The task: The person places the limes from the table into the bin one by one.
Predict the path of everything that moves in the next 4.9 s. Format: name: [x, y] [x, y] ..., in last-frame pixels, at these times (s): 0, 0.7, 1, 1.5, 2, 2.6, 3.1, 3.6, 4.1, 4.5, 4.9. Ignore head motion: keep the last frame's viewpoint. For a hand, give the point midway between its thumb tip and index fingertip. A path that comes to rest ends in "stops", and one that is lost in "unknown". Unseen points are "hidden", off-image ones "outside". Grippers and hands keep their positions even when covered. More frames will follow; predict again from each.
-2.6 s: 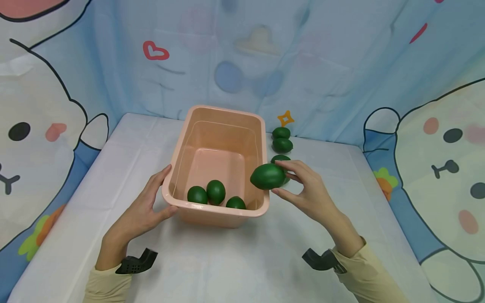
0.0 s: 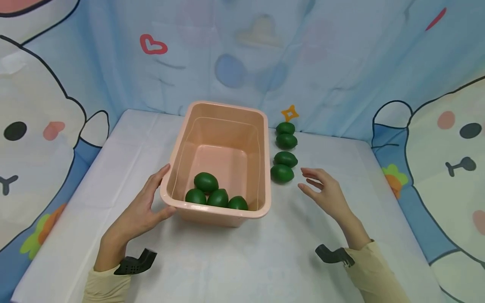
green lime: [282, 173] [282, 173] [282, 173] [282, 173] [284, 173] [284, 174] [283, 175] [285, 175] [289, 173] [292, 167] [294, 162]
right hand: [311, 178] [304, 172] [302, 172] [299, 174] [297, 174] [296, 175] [295, 176] [298, 176] [303, 173] [307, 168] [311, 164]

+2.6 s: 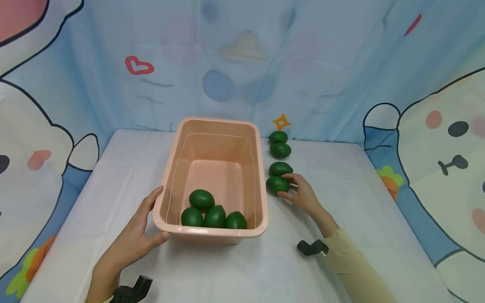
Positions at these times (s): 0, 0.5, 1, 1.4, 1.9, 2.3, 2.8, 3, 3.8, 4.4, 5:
green lime: [278, 184] [277, 186] [280, 186] [284, 183] [286, 178] [288, 173] [279, 172] [277, 172] [270, 173] [267, 172] [204, 178]
right hand: [292, 183] [291, 184] [294, 184] [298, 181] [301, 177] [305, 172] [298, 172] [295, 171] [290, 170] stops

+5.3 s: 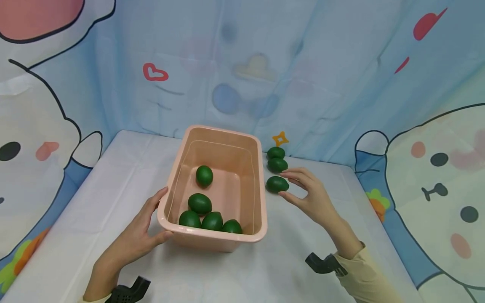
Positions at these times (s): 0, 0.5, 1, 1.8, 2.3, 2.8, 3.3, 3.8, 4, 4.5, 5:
right hand: [293, 185] [301, 186] [303, 185] [299, 183] [297, 184] [294, 184] [291, 184] stops

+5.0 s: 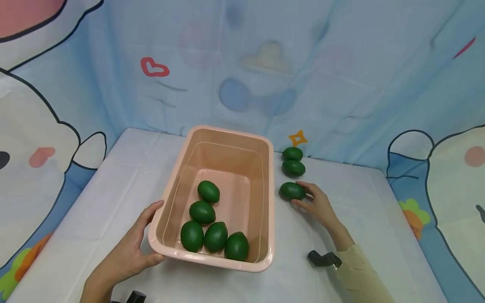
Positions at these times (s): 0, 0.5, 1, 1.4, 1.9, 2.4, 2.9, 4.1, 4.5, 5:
green lime: [292, 191] [293, 190] [294, 188] [295, 186] [296, 184] [299, 180] [298, 177] [287, 175] [285, 174] [281, 175]
right hand: [305, 190] [307, 190] [308, 188] [308, 186] [311, 184] [314, 181] [314, 178] [304, 176] stops

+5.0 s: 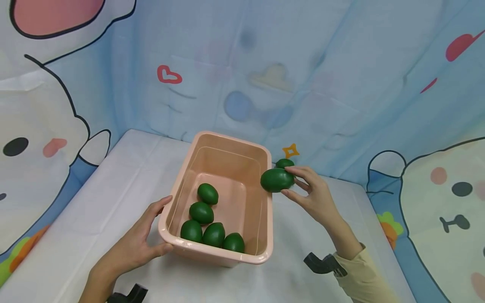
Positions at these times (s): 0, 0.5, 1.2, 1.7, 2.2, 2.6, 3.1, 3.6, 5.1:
green lime: [277, 180] [272, 181] [227, 223] stops
right hand: [296, 180] [295, 181] [300, 185] [307, 188] [306, 187] [308, 187] [307, 185] [307, 182] [301, 179]

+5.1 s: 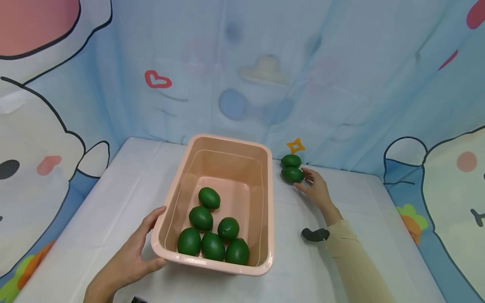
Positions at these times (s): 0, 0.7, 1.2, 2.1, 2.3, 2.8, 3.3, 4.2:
green lime: [293, 174] [293, 175] [295, 176] [298, 178] [298, 180] [300, 181] [301, 181] [295, 182]
right hand: [309, 176] [308, 176] [310, 177] [314, 181] stops

